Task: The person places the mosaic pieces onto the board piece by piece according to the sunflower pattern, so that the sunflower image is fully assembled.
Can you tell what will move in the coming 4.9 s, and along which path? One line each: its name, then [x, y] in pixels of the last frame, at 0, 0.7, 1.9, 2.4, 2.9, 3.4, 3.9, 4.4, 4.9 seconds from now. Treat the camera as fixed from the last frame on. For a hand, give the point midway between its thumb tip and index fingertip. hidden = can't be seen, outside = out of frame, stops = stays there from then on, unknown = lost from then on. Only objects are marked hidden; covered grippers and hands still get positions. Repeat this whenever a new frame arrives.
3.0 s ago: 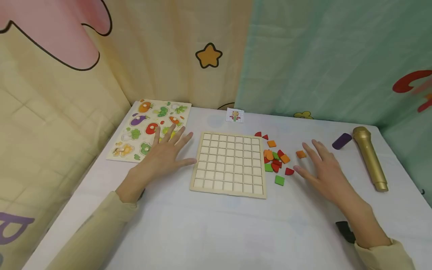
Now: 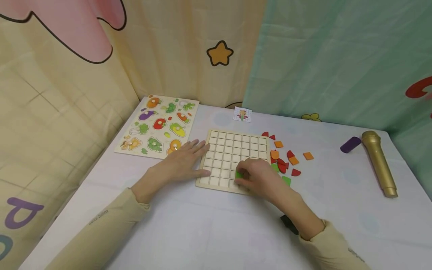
green square tile: [239, 175] [234, 183] stops
red quarter-circle tile: [281, 166] [281, 166] [281, 163] [282, 164] [269, 162] [243, 166] [227, 171] stops
right hand: [234, 180] [229, 187] [281, 168] [278, 169] [267, 166] [240, 167] [224, 170] [223, 175] [226, 174]

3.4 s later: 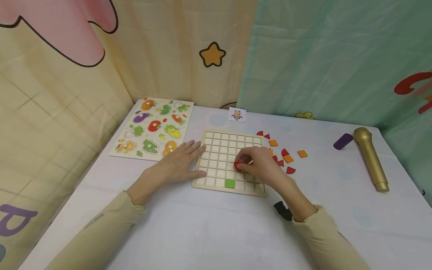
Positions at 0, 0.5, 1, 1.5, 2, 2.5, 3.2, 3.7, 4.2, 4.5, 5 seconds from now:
red quarter-circle tile: [238, 166] [223, 171] stops
red quarter-circle tile: [274, 159] [274, 159] [274, 159] [274, 159] [274, 159] [274, 159] [275, 159] [266, 159] [247, 169] [239, 174] [239, 174]
right hand: [235, 167] [219, 170] [218, 175] [221, 174] [255, 153] [273, 154] [273, 158] [264, 157] [249, 168] [241, 175] [240, 174]

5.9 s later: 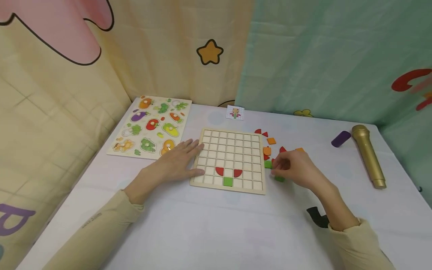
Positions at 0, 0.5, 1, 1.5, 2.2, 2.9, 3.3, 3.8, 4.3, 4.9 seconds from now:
green square tile: [279, 178] [276, 176] [251, 169] [231, 170] [228, 172] stops
red quarter-circle tile: [282, 149] [282, 149] [282, 149] [282, 149] [282, 149] [282, 149] [282, 150] [279, 148] [245, 153] [216, 162]
right hand: [271, 173] [273, 179] [249, 172] [228, 172] [229, 169] [280, 148] [279, 150] [276, 146] [246, 151] [215, 161]

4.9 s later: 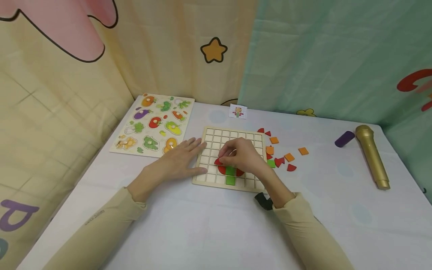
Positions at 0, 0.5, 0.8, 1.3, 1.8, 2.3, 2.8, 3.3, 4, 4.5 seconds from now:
red quarter-circle tile: [261, 130] [261, 130] [261, 130] [261, 130] [261, 130] [261, 130] [261, 131] [263, 130] [258, 138] [229, 155]
right hand: [218, 160] [216, 157] [213, 158] [217, 151] [262, 135] [269, 134] [260, 132] [262, 131] [257, 139] [226, 157]

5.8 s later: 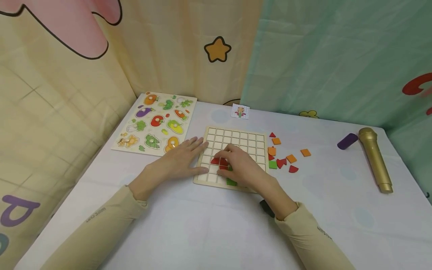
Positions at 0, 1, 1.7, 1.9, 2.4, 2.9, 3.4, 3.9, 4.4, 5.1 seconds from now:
green square tile: [273, 164] [273, 164] [273, 164] [272, 164] [274, 163] [251, 163] [236, 161] stops
right hand: [214, 167] [224, 162] [272, 165] [272, 166] [273, 166] [249, 165] [233, 163] [231, 165] [237, 168] [256, 162]

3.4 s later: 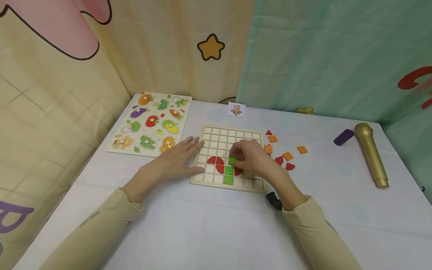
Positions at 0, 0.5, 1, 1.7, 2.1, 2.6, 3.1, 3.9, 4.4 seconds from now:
red quarter-circle tile: [290, 167] [290, 167] [290, 167] [290, 167] [290, 167] [290, 166] [270, 163] [241, 163] [243, 163]
right hand: [229, 162] [227, 164] [233, 167] [252, 161] [283, 165] [285, 168] [265, 165] [238, 163] [242, 166]

